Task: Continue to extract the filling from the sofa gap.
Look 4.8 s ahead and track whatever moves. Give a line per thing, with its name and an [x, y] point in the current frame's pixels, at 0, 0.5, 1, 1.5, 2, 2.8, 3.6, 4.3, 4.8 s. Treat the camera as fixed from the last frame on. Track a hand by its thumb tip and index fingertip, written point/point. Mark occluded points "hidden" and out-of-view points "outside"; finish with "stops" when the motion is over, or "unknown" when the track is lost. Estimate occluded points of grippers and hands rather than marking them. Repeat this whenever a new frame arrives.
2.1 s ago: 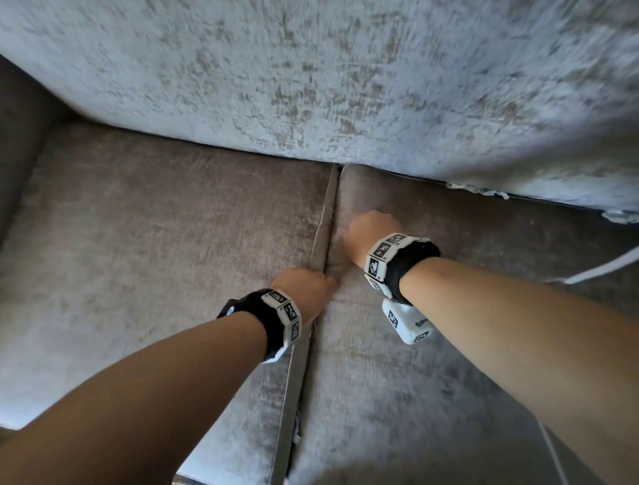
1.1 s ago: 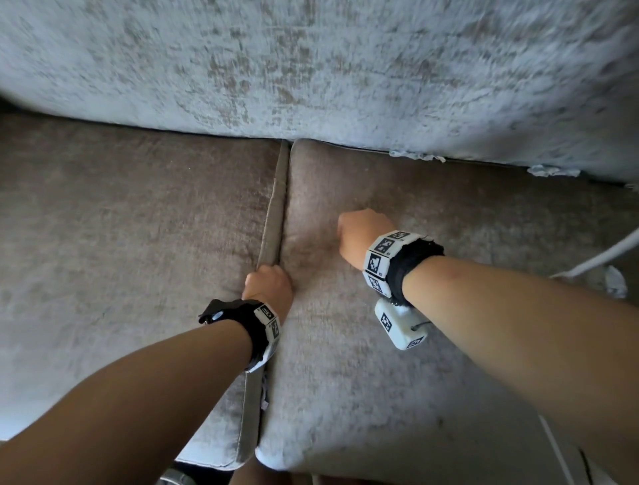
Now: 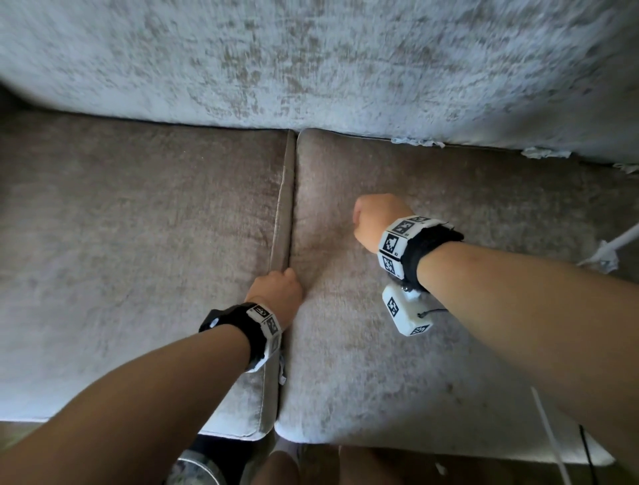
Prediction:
left hand: [287, 288]/[286, 288] [285, 332]/[291, 328] [283, 353]/[285, 322] [277, 374]/[277, 366] [291, 251]/[287, 254] [340, 162]/[331, 165] [488, 176]/[489, 182] [587, 179]/[574, 186] unknown
right hand: [363, 224]/[360, 224] [375, 236]/[378, 240] [404, 240]/[399, 244] [400, 216]/[394, 226] [438, 167]/[438, 163] [413, 140]/[412, 146] [587, 189]/[582, 184] [617, 260]/[606, 241] [610, 269]/[589, 261]

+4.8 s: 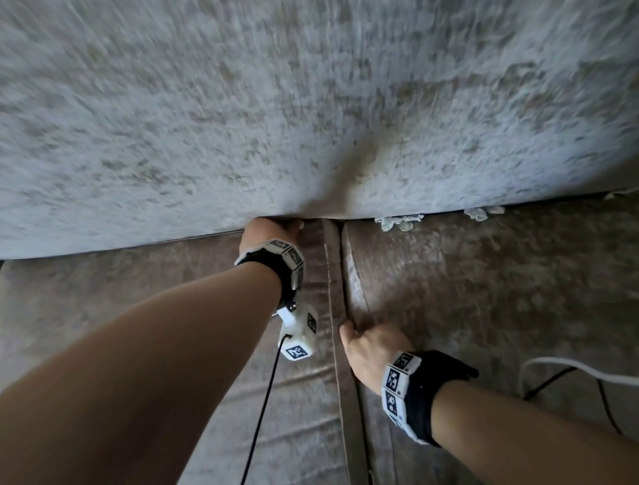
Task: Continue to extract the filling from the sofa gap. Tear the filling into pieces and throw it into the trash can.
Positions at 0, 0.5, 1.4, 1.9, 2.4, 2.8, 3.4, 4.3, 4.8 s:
white crumpled tissue piece: [274, 236] [272, 243] hidden hidden outside outside outside outside outside
right hand: [371, 366]/[366, 348] [342, 335]/[356, 334] outside outside outside outside outside outside outside

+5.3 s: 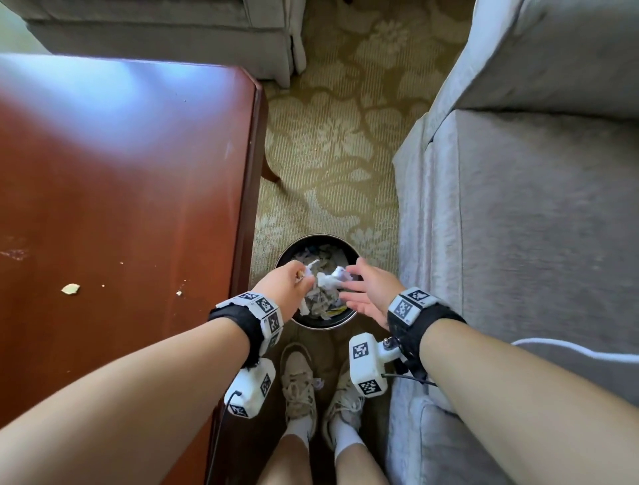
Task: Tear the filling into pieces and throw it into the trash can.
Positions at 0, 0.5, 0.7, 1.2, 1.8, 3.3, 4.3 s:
white crumpled tissue piece: [309, 270] [308, 278] [301, 273] [305, 271] [327, 263] [334, 257] hidden
small gold coin: hidden hidden [305, 268] [317, 264] [346, 260] hidden hidden
left hand: [311, 275]/[306, 275] [324, 290]/[320, 272] [319, 282]/[311, 269] [316, 287]/[313, 265] [312, 265]/[322, 256] [326, 246]/[329, 251] [324, 234]/[318, 244]
right hand: [356, 260]/[343, 270] [308, 275]/[312, 265] [306, 265]/[311, 264] [309, 274]/[313, 265] [331, 266]/[338, 259] [324, 277]/[336, 262] [321, 259]/[321, 259]

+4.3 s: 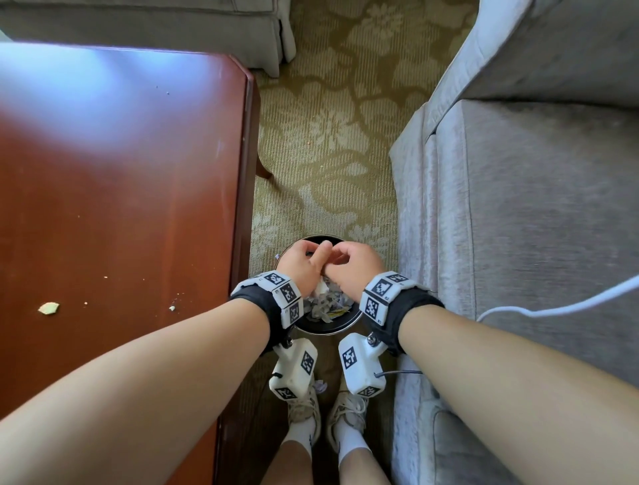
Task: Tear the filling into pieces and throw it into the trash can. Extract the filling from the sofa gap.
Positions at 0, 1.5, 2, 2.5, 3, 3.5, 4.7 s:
small lilac paper ball: [321, 386] [321, 386] [321, 386] [321, 386] [320, 368] [319, 338] hidden
left hand: [328, 238]/[321, 248] [309, 285]/[312, 291] [314, 378]/[326, 376] [305, 380]/[303, 381] [299, 365]/[302, 363] [286, 368]/[300, 362] unknown
right hand: [326, 265]/[325, 265] [347, 273]/[340, 281] [358, 375]/[359, 378] [317, 398]/[320, 381] [308, 379]/[308, 374] [327, 334]/[333, 327] unknown

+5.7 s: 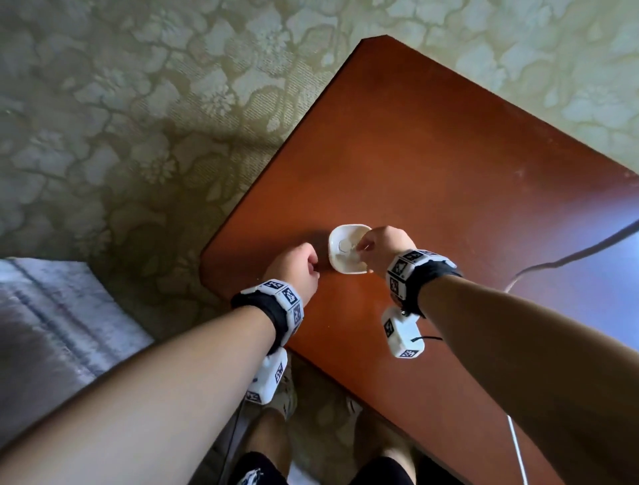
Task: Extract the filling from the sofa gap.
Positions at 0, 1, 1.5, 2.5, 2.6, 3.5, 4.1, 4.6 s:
left hand: [314, 268]/[315, 262] outside/[7, 472] outside outside outside outside outside outside
right hand: [359, 252]/[357, 256] outside outside outside outside outside outside outside

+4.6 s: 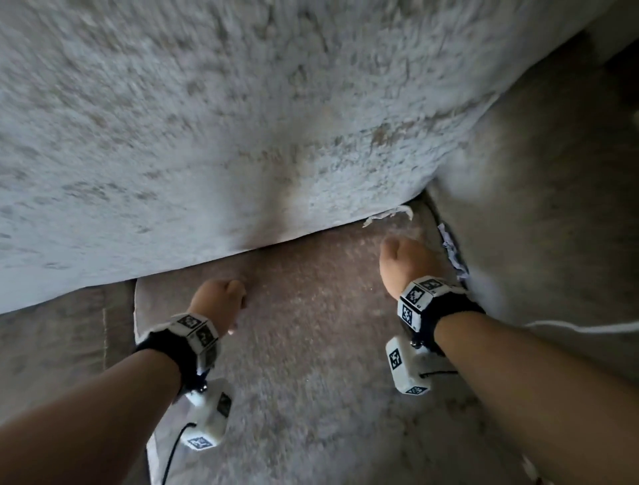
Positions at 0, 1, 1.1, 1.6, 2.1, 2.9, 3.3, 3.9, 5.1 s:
thin white tissue strip: [388, 214] [402, 210] [398, 211] hidden hidden hidden hidden hidden [452, 429]
white twisted tissue scrap: [527, 437] [527, 437] [527, 437] [527, 437] [527, 437] [527, 437] [527, 437] [502, 401] hidden
left hand: [242, 280]/[245, 305] [403, 218]/[404, 205] [398, 217]/[410, 202] [377, 225]/[367, 218] [352, 244]/[364, 230] [427, 342]/[402, 350] [472, 374]/[454, 359] [488, 344]/[466, 296] [469, 443]/[399, 393]
right hand: [394, 238]/[389, 263] [433, 247]/[427, 222] [427, 254]/[422, 228] [441, 250]/[441, 242] [459, 263]/[450, 270] [551, 476]/[547, 467] outside/[541, 441] [497, 415]/[493, 398] [581, 479]/[549, 410]

